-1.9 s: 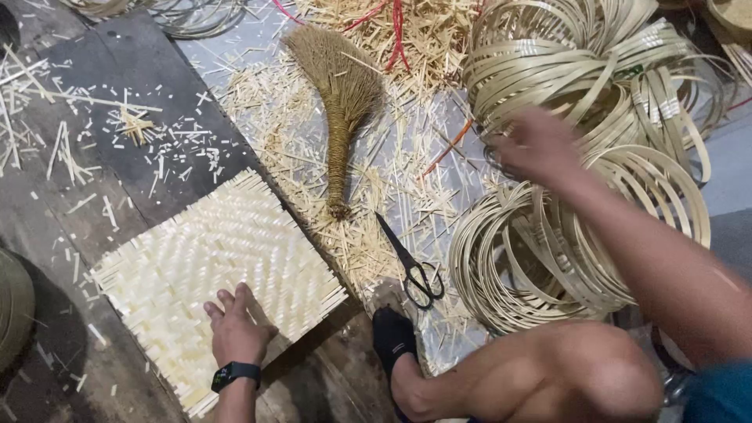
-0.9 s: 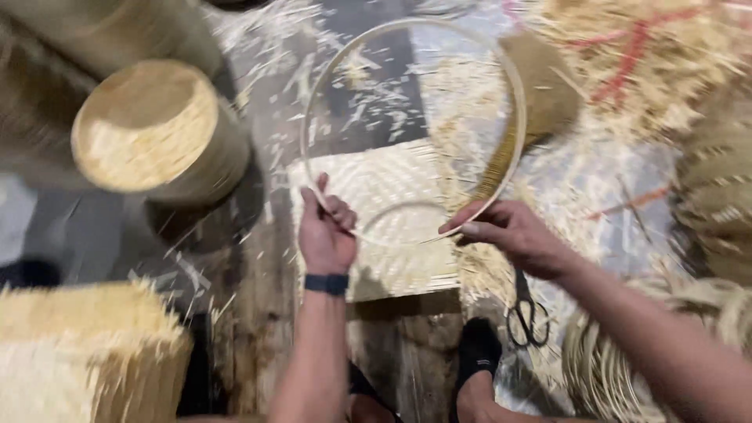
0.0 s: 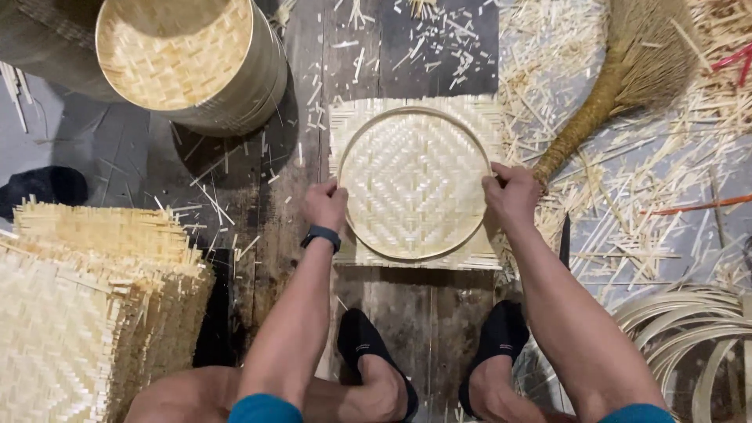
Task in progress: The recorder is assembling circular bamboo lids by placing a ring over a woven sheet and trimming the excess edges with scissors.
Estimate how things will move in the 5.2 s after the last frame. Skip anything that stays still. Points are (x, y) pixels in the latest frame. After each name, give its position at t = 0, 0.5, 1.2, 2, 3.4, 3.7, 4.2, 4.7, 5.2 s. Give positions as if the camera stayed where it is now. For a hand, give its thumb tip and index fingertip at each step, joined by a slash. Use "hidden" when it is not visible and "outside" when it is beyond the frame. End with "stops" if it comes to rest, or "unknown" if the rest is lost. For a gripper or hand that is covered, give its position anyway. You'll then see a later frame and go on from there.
woven bamboo sheet: (416, 182) (416, 182) (416, 182) (425, 197) (420, 185) (443, 198) (416, 223) (419, 234) (420, 224)
bamboo ring: (415, 183) (416, 185) (418, 190) (425, 192) (420, 186) (449, 172) (417, 223) (416, 233) (420, 224)
round wooden mold with handle: hidden hidden hidden hidden hidden (450, 154) (417, 222) (418, 233) (420, 224)
straw hand broom: (623, 76) (623, 76) (623, 76) (623, 76) (623, 76) (623, 76) (623, 76) (657, 87) (683, 111)
black scissors: (565, 241) (565, 241) (565, 241) (565, 241) (565, 241) (565, 241) (565, 241) (565, 241) (563, 274)
left hand: (342, 189)/(336, 179) (344, 199)/(337, 193) (349, 200)/(343, 191) (417, 114)/(415, 117) (343, 153)/(366, 163) (327, 130)/(313, 118) (362, 185)/(331, 171) (407, 185)/(397, 168) (427, 174)/(419, 151)
right hand: (488, 178)/(495, 164) (487, 183)/(496, 176) (490, 184)/(495, 182) (432, 112)/(431, 98) (503, 151)/(479, 174) (592, 125)/(537, 134) (522, 182)/(526, 182) (645, 190)/(670, 188) (538, 321)/(558, 311)

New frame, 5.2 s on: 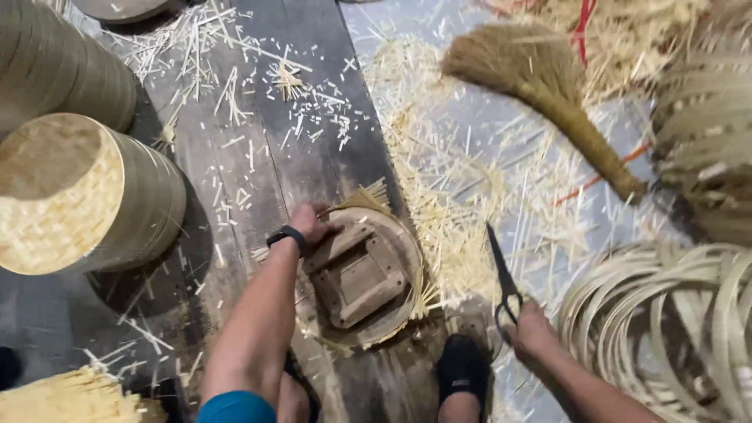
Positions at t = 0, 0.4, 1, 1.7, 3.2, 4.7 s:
black scissors: (505, 282) (511, 290) (432, 240) (424, 227) (433, 232) (427, 234)
left hand: (341, 230)/(328, 209) (337, 223)/(321, 199) (395, 263)/(322, 251) (406, 289)/(344, 240) (393, 300)/(356, 238) (400, 275)/(348, 256)
right hand: (505, 333)/(521, 316) (513, 324)/(520, 312) (455, 263)/(475, 272) (444, 241)/(465, 245) (471, 247)/(476, 247) (448, 246)/(472, 243)

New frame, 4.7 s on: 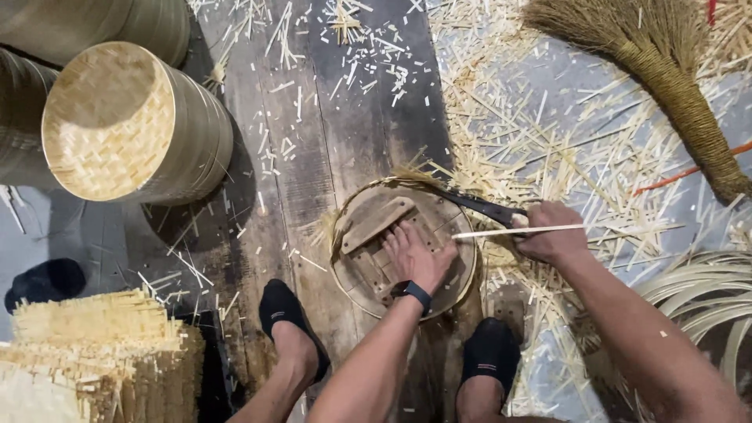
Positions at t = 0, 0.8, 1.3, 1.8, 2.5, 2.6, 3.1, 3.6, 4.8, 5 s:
woven bamboo sheet: (403, 248) (407, 250) (399, 250) (392, 244) (396, 253) (392, 255) (388, 253) hidden hidden hidden
bamboo ring: (403, 248) (407, 250) (399, 250) (392, 244) (396, 253) (392, 255) (388, 253) (397, 258) (393, 247) (396, 240)
black scissors: (491, 211) (496, 207) (485, 206) (477, 203) (461, 200) (473, 205) (481, 188) (557, 209) stops
left hand: (453, 249)/(401, 222) (442, 290)/(419, 232) (442, 270)/(407, 220) (443, 241)/(383, 203) (440, 276)/(408, 211) (431, 292)/(417, 220) (413, 301)/(428, 237) (409, 178)/(401, 182) (311, 269)/(343, 278) (368, 298)/(364, 296)
right hand: (510, 227)/(539, 229) (516, 226)/(542, 222) (501, 235)/(533, 225) (503, 216)/(530, 228) (492, 216)/(509, 213) (509, 225)/(528, 227) (512, 215)/(523, 210) (480, 249)/(481, 247) (461, 277)/(462, 278) (462, 270)/(467, 273)

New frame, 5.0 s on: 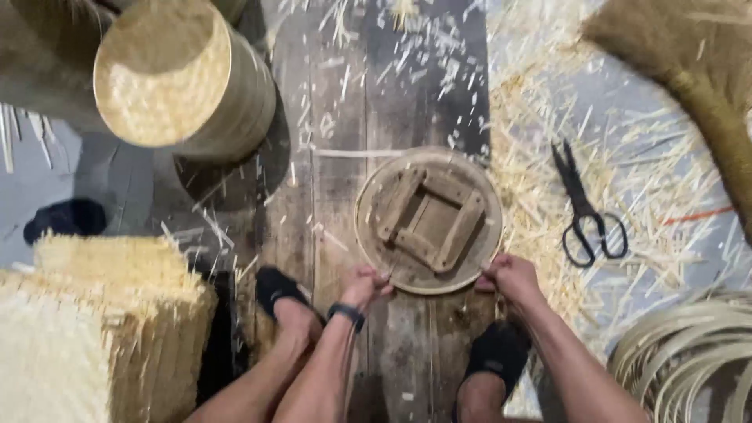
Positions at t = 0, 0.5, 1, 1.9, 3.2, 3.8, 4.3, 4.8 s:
woven bamboo sheet: hidden hidden (391, 208) outside outside stops
bamboo ring: (429, 221) (429, 230) (391, 208) outside outside stops
round wooden mold with handle: (429, 221) (431, 231) (513, 260) (563, 258) (402, 230) (402, 230) hidden hidden
woven bamboo sheet: hidden hidden hidden hidden outside outside (413, 230) (408, 230)
left hand: (386, 278)/(382, 276) (369, 186)/(369, 189) (331, 245)/(343, 237) (392, 129)/(369, 87) (265, 351)/(267, 321) (324, 324)/(334, 302) (391, 280)/(378, 272) (339, 232)/(325, 232)
right hand: (483, 263)/(487, 267) (434, 236)/(448, 219) (538, 262)/(536, 267) (588, 280)/(578, 266) (474, 266)/(460, 264) (507, 265)/(489, 265) (481, 248)/(482, 248) (408, 274)/(405, 239)

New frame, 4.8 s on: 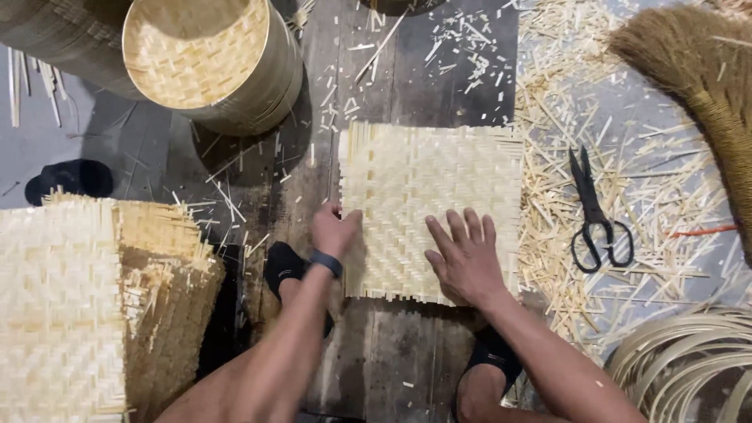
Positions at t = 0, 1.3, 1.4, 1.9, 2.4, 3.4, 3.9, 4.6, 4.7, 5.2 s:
woven bamboo sheet: (430, 214) (396, 203) (403, 201) (410, 206) (437, 209) stops
bamboo ring: hidden hidden outside outside outside (463, 173) (461, 185) (504, 310) (507, 310) (449, 153)
left hand: (359, 213)/(344, 212) (347, 210)/(327, 206) (352, 212)/(332, 208) (358, 211)/(340, 204) (430, 206)/(431, 178) (355, 172)/(365, 189) (382, 203)/(403, 198) (403, 171)/(410, 232) (403, 173)/(413, 232) (331, 170)/(352, 165)
right hand: (429, 254)/(429, 220) outside outside outside outside (587, 125)/(577, 160) (549, 166)/(566, 138) (425, 232)/(462, 219) (428, 227)/(461, 218) (591, 156)/(551, 170)

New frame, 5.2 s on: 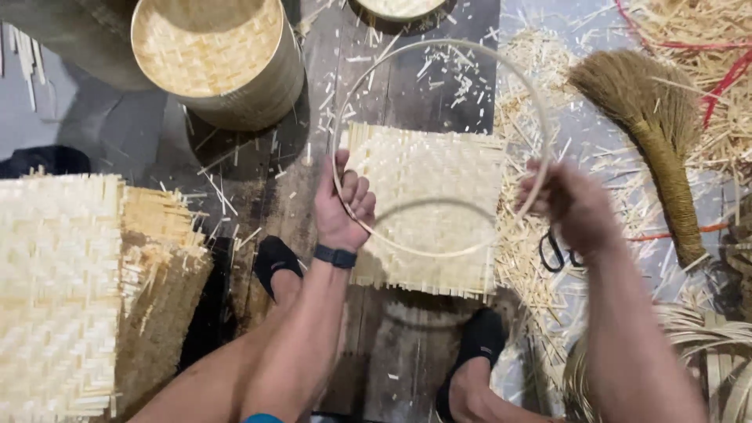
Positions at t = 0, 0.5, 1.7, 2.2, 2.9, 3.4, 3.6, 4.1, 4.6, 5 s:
woven bamboo sheet: (423, 209) (423, 209) (423, 209) (423, 209) (429, 200) (423, 207) (424, 213) (412, 213) (424, 218) (447, 218)
bamboo ring: (442, 148) (431, 200) (414, 206) (417, 209) (427, 205) (421, 213) (421, 218) (409, 213) (417, 222) (440, 221)
left hand: (327, 158)/(348, 154) (339, 150)/(342, 169) (345, 200)/(341, 197) (350, 195)/(346, 192) (422, 140)/(415, 139) (400, 141)/(388, 156) (374, 157)/(368, 167) (336, 179)/(324, 179) (347, 192)/(361, 193) (359, 174)/(376, 189)
right hand: (565, 157)/(529, 169) (527, 164)/(503, 177) (482, 212)/(487, 206) (485, 213)/(489, 210) (439, 147)/(443, 135) (473, 158)/(466, 180) (481, 161)/(476, 183) (584, 192)/(600, 205) (499, 207)/(481, 209) (521, 218)/(494, 225)

